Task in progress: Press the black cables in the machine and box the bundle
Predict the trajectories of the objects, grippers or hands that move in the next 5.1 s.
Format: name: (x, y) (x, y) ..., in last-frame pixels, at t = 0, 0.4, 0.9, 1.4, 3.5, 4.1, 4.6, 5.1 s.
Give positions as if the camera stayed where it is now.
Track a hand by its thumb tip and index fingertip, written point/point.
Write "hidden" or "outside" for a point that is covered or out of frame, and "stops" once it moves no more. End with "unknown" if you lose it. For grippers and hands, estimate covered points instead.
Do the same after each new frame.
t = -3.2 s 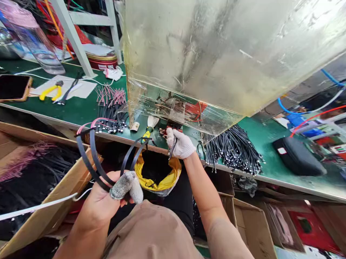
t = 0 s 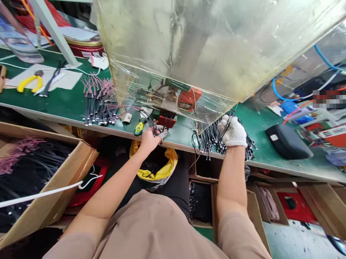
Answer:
bundle of black cables with pink wire ends: (154, 127) (165, 128) (141, 148) hidden (121, 171) (121, 157) (128, 144) (137, 155)
pair of black cables: (164, 128) (170, 129) (156, 143) hidden (136, 169) (154, 164) (157, 170) hidden
pair of black cables: (227, 126) (222, 141) (214, 123) (165, 137) (161, 129) stops
left hand: (169, 132)/(160, 134) (176, 139)/(169, 144) (160, 151)/(160, 162) unknown
right hand: (230, 115)/(227, 118) (229, 126)/(232, 124) (199, 144)/(195, 138) (161, 133)/(160, 135) unknown

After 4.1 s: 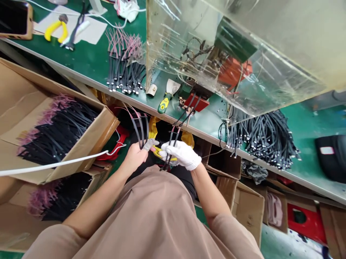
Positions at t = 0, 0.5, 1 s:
bundle of black cables with pink wire ends: (141, 132) (148, 119) (156, 132)
pair of black cables: (171, 146) (174, 153) hidden
left hand: (154, 143)/(153, 152) (161, 124)/(160, 139) (173, 147)/(172, 146)
right hand: (165, 148)/(162, 147) (170, 162)/(166, 164) (167, 138)/(164, 138)

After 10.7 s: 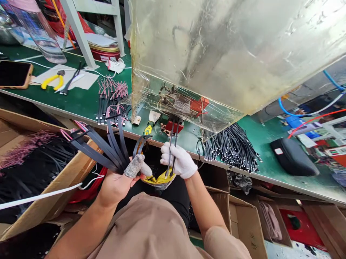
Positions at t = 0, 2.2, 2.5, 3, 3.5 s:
bundle of black cables with pink wire ends: (107, 150) (121, 164) (128, 155) (138, 150) (141, 137)
pair of black cables: (172, 147) (172, 134) stops
left hand: (143, 161)/(140, 169) (142, 180)/(142, 189) (148, 168)/(149, 169) (160, 165)/(155, 170) (166, 149)/(160, 150)
right hand: (169, 147)/(167, 147) (171, 159)/(172, 162) (224, 141)/(222, 140) (204, 132)/(209, 132) unknown

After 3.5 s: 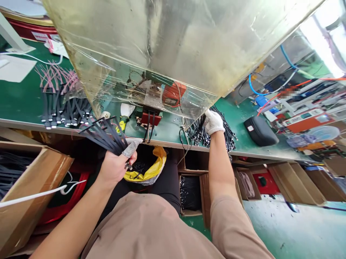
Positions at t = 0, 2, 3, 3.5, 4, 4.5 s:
bundle of black cables with pink wire ends: (108, 137) (48, 160) (85, 166) (121, 183) (80, 179) (90, 158)
pair of black cables: (149, 128) (90, 154) (117, 160) (138, 175) hidden hidden
pair of black cables: hidden (151, 140) (148, 129) stops
left hand: (142, 146)/(138, 147) (101, 172)/(103, 171) (118, 179)/(122, 186) (139, 202)/(133, 216) (109, 193)/(118, 196) (123, 168)/(127, 162)

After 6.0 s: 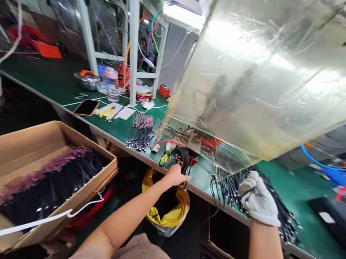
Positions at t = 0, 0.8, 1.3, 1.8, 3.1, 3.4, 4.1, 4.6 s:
bundle of black cables with pink wire ends: (183, 157) (178, 163) (143, 173) (125, 169) (142, 198) (142, 214) (144, 167) (177, 160)
pair of black cables: hidden hidden (166, 184) (149, 173) (159, 201) (156, 216) hidden hidden
pair of black cables: hidden (245, 212) (220, 176) (183, 178) (183, 165) (183, 165) (183, 165) (185, 163)
left hand: (191, 179)/(185, 173) (187, 177)/(183, 186) (166, 201)/(160, 215) (151, 187)/(146, 204) (158, 229)/(144, 249) (152, 245)/outside (165, 185)/(160, 186) (187, 175)/(183, 174)

